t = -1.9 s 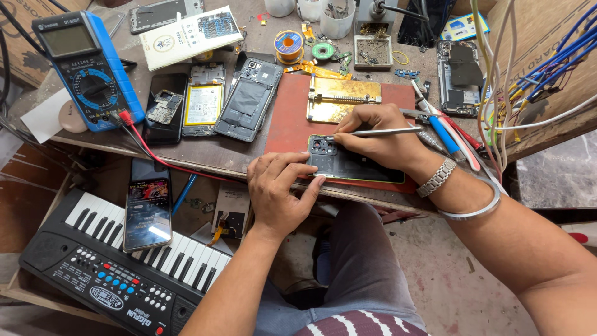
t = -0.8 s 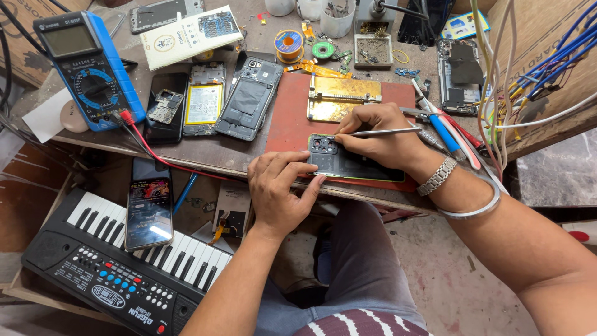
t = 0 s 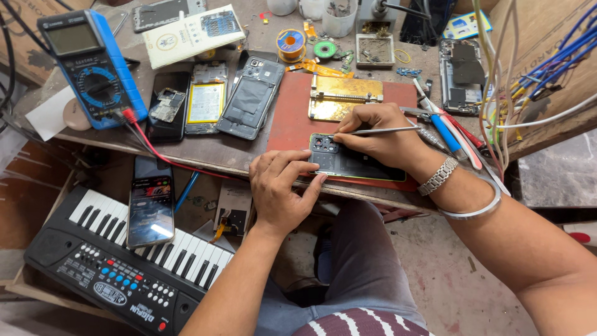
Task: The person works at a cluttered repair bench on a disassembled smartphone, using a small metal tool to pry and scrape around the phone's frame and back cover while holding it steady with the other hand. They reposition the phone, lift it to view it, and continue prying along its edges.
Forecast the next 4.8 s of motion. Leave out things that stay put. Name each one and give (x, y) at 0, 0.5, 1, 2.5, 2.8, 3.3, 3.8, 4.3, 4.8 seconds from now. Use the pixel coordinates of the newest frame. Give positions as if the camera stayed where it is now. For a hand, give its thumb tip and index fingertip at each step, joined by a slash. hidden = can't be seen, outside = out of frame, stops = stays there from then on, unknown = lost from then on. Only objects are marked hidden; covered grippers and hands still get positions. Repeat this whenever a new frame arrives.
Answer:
black smartphone with yellow-green rim: (357, 159) (353, 163) (352, 163) (356, 160) (356, 160) (358, 161) (367, 166) stops

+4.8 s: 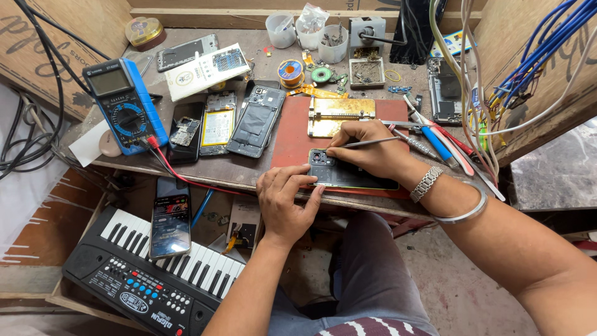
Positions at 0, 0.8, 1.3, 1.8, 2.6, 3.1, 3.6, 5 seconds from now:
metal tweezers: (364, 143) (376, 144) (372, 154) (370, 149) (364, 144) (367, 152) (366, 158) (368, 148)
black smartphone with yellow-green rim: (353, 170) (365, 176) (366, 177) (361, 177) (356, 176) stops
left hand: (321, 186)/(313, 181) (333, 194)/(324, 188) (335, 196)/(326, 189) (331, 194)/(322, 188) (324, 194)/(316, 188) (321, 195)/(313, 189) (320, 195)/(312, 189) (327, 189)/(303, 141)
right hand: (330, 153)/(337, 150) (343, 153)/(345, 149) (343, 163)/(348, 156) (337, 160)/(341, 156) (330, 160)/(338, 154) (346, 163)/(335, 161) (340, 164)/(333, 162) (341, 161)/(341, 163)

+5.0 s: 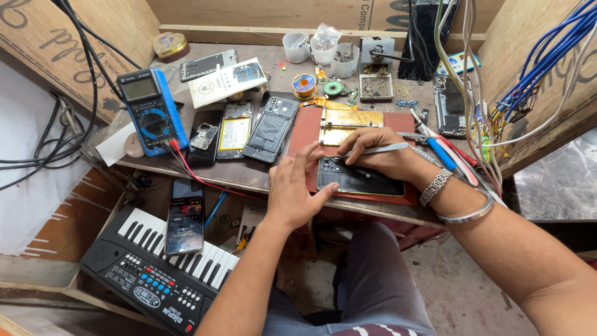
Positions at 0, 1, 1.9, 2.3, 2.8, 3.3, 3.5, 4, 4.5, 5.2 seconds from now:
metal tweezers: (375, 150) (389, 147) (411, 141) (408, 143) (407, 145) (408, 143) (408, 143) (418, 133) (397, 148) (408, 139)
left hand: (335, 188)/(315, 142) (334, 188)/(317, 151) (214, 207)/(167, 184) (210, 204)/(163, 168) (211, 205)/(168, 172) (186, 196)/(133, 180) (196, 201)/(156, 183) (338, 194)/(331, 173) (357, 184)/(357, 176) (343, 195)/(333, 203)
right hand: (349, 163)/(349, 164) (361, 149)/(356, 141) (385, 139)/(363, 138) (382, 141)/(364, 142) (380, 142)/(362, 144) (380, 129)/(362, 139) (384, 126)/(362, 137) (419, 107)/(372, 133) (397, 124)/(364, 158) (381, 142)/(373, 144)

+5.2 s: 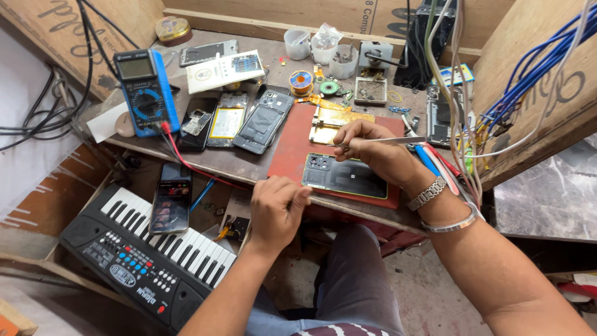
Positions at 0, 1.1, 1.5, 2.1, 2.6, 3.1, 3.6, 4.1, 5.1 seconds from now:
metal tweezers: (382, 141) (351, 131) (351, 134) (345, 135) (343, 134) (347, 130) (347, 131) (346, 129) (344, 124)
left hand: (313, 188)/(304, 196) (307, 182)/(304, 159) stops
right hand: (356, 141)/(349, 143) (326, 148)/(324, 145) (327, 147)/(327, 143) (322, 148)/(323, 144) (320, 147)/(320, 143) (321, 145)/(323, 140) (324, 147)/(326, 142) (322, 145)/(324, 141) (324, 136)/(326, 134)

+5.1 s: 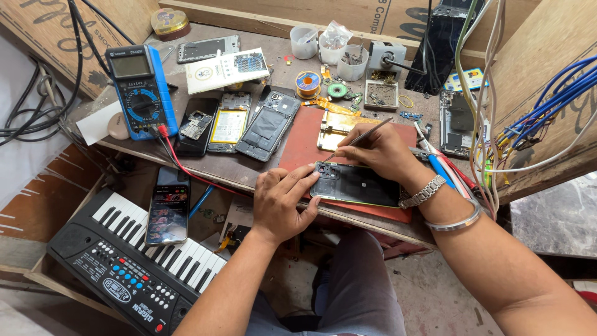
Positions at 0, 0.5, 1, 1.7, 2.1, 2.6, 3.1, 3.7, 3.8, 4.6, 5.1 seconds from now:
metal tweezers: (361, 138) (359, 140) (360, 137) (360, 137) (359, 145) (357, 144) (355, 139) (356, 140) (359, 141) (349, 174) (349, 176)
right hand: (340, 151)/(342, 148) (339, 148)/(346, 147) (349, 143)/(352, 146) (354, 145)/(356, 140) (343, 145)/(355, 147) (339, 157)/(338, 153) (336, 151)/(335, 150) (333, 153)/(333, 150) (336, 156)/(337, 152) (332, 194)/(340, 180) (333, 195)/(335, 184)

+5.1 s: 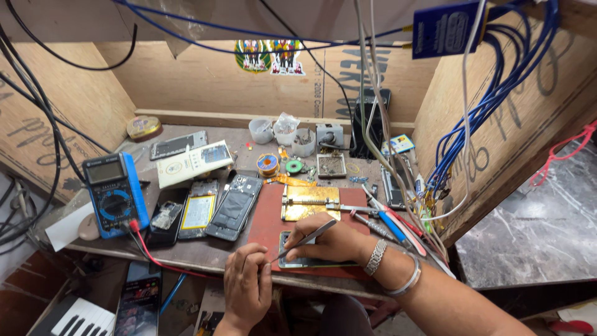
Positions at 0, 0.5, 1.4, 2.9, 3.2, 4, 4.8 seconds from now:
metal tweezers: (304, 241) (318, 235) (330, 211) (327, 205) (326, 205) (343, 223) (338, 227)
left hand: (268, 265)/(265, 261) (269, 267)/(269, 264) (283, 281)/(281, 267) (274, 251)/(270, 250) (299, 270)/(281, 240) (298, 280)/(273, 229) (299, 277)/(277, 229)
right hand: (292, 261)/(293, 250) (307, 250)/(307, 242) (315, 217)/(318, 218) (307, 217)/(306, 211) (307, 215)/(306, 207) (323, 236)/(321, 230) (322, 239)/(321, 232)

